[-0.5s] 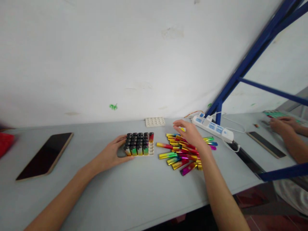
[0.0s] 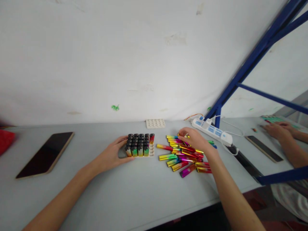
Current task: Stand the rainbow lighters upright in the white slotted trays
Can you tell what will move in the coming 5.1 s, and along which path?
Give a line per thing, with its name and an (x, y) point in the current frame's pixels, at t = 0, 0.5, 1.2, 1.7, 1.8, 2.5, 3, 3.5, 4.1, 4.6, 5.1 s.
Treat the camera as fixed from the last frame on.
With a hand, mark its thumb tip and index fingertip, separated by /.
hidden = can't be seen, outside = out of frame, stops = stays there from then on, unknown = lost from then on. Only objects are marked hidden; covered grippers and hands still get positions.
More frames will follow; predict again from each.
magenta and gold lighter: (182, 137) (165, 129) (165, 135) (168, 140) (168, 140) (155, 142) (152, 142) stops
blue and gold lighter: hidden hidden (175, 137) (175, 137) (175, 137) (175, 137) (175, 137) (174, 137) (176, 131) (171, 135) (170, 141)
right hand: (176, 138)/(179, 137) (167, 128)/(171, 130) (157, 131)/(160, 142) (157, 137)/(164, 145) (157, 136)/(163, 144) (152, 143)/(155, 146) (152, 145)/(155, 146) (177, 138)/(173, 136) (175, 131)/(176, 132) (165, 130)/(165, 137) (161, 137)/(168, 146)

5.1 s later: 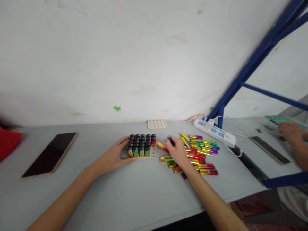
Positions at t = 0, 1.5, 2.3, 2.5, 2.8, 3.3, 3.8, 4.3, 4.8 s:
blue and gold lighter: (172, 142) (154, 145) stops
silver and gold lighter: (185, 138) (184, 135) (178, 120) (171, 131) (169, 135) (166, 140) (167, 141) (160, 149) (156, 149)
right hand: (162, 138)/(170, 146) (173, 133)/(173, 136) (178, 121)/(182, 122) (165, 130)/(166, 126) (161, 131)/(165, 142) (158, 139)/(165, 147) (159, 140)/(167, 147) (154, 143)/(165, 151) (151, 151)/(155, 151)

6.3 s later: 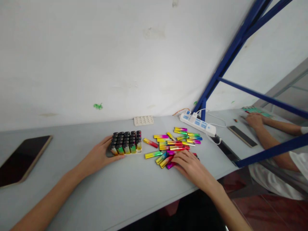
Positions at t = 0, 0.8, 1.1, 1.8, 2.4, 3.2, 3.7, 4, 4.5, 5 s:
white slotted tray: (128, 149) (128, 149) (128, 149) (128, 149) (128, 149) (128, 151) (124, 138) (128, 134) (134, 128) (134, 128)
white slotted tray: (144, 120) (144, 120) (144, 120) (144, 120) (144, 120) (144, 120) (147, 124) (154, 118) (126, 161) (125, 162)
magenta and gold lighter: (174, 163) (145, 129) (149, 133) (145, 136) (139, 148) (139, 148) (134, 134) (138, 130) (143, 124) (143, 124)
left hand: (125, 154)/(121, 140) (126, 156)/(123, 140) (126, 156)/(123, 140) (126, 157)/(123, 139) (126, 157)/(124, 138) (126, 156)/(124, 138) (120, 142)/(117, 132) unknown
right hand: (174, 165)/(169, 163) (142, 126)/(145, 129) (141, 128)/(149, 139) (140, 135)/(143, 142) (136, 150)/(140, 147) (152, 126)/(152, 130) (151, 129)/(147, 127) (158, 126)/(153, 124) (132, 169)/(127, 168) (162, 135)/(160, 134)

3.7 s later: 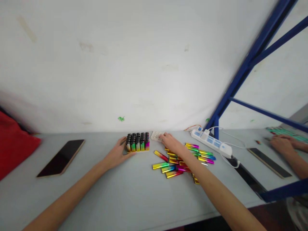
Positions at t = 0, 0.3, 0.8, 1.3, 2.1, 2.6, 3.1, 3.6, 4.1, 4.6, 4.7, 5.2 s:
white slotted tray: (139, 148) (142, 144) (148, 140) stops
white slotted tray: (159, 137) (166, 131) (138, 170) (137, 171) (153, 164) stops
magenta and gold lighter: (147, 145) (151, 141) (156, 136) stops
magenta and gold lighter: hidden hidden (172, 150) (173, 148) (162, 141) (164, 145) (157, 149) (149, 152) (143, 153) stops
silver and gold lighter: hidden hidden hidden hidden hidden hidden hidden hidden (174, 153) (174, 152) (174, 150) (165, 144)
right hand: (162, 142)/(159, 140) (170, 139)/(165, 137) (142, 179)/(138, 177) (173, 149)/(170, 148) (161, 135)/(162, 142) (158, 139)/(165, 152) unknown

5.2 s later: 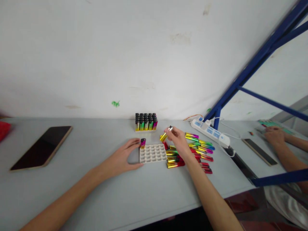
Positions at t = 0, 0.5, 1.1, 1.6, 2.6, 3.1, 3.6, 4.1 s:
silver and gold lighter: (166, 133) (161, 137) (156, 138) (146, 147) (143, 145) stops
red and gold lighter: (164, 142) (164, 142) (164, 142) (164, 142) (164, 139) (164, 142) (167, 134) (166, 134)
right hand: (163, 128)/(164, 133) (154, 131)/(161, 143) (152, 135)/(155, 144) (141, 146)/(148, 151) (163, 138)/(161, 138) (163, 142)/(162, 140) (164, 137)/(163, 133) (165, 126)/(163, 132)

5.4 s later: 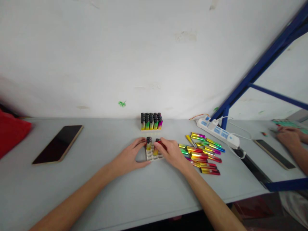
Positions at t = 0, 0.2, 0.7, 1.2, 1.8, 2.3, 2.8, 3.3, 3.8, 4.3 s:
red and gold lighter: (157, 147) (153, 147) (149, 147) stops
blue and gold lighter: (185, 146) (185, 146) (185, 146) (185, 146) (170, 127) (165, 138) (167, 141) (167, 142) (160, 146) (152, 152)
right hand: (152, 143)/(159, 150) (150, 147)/(154, 151) (148, 150)/(152, 150) (182, 148)/(179, 146) (168, 125)/(173, 127) (158, 132)/(161, 140) (158, 136)/(165, 146) (158, 138)/(164, 146) (154, 142)/(163, 149) (146, 156)/(150, 154)

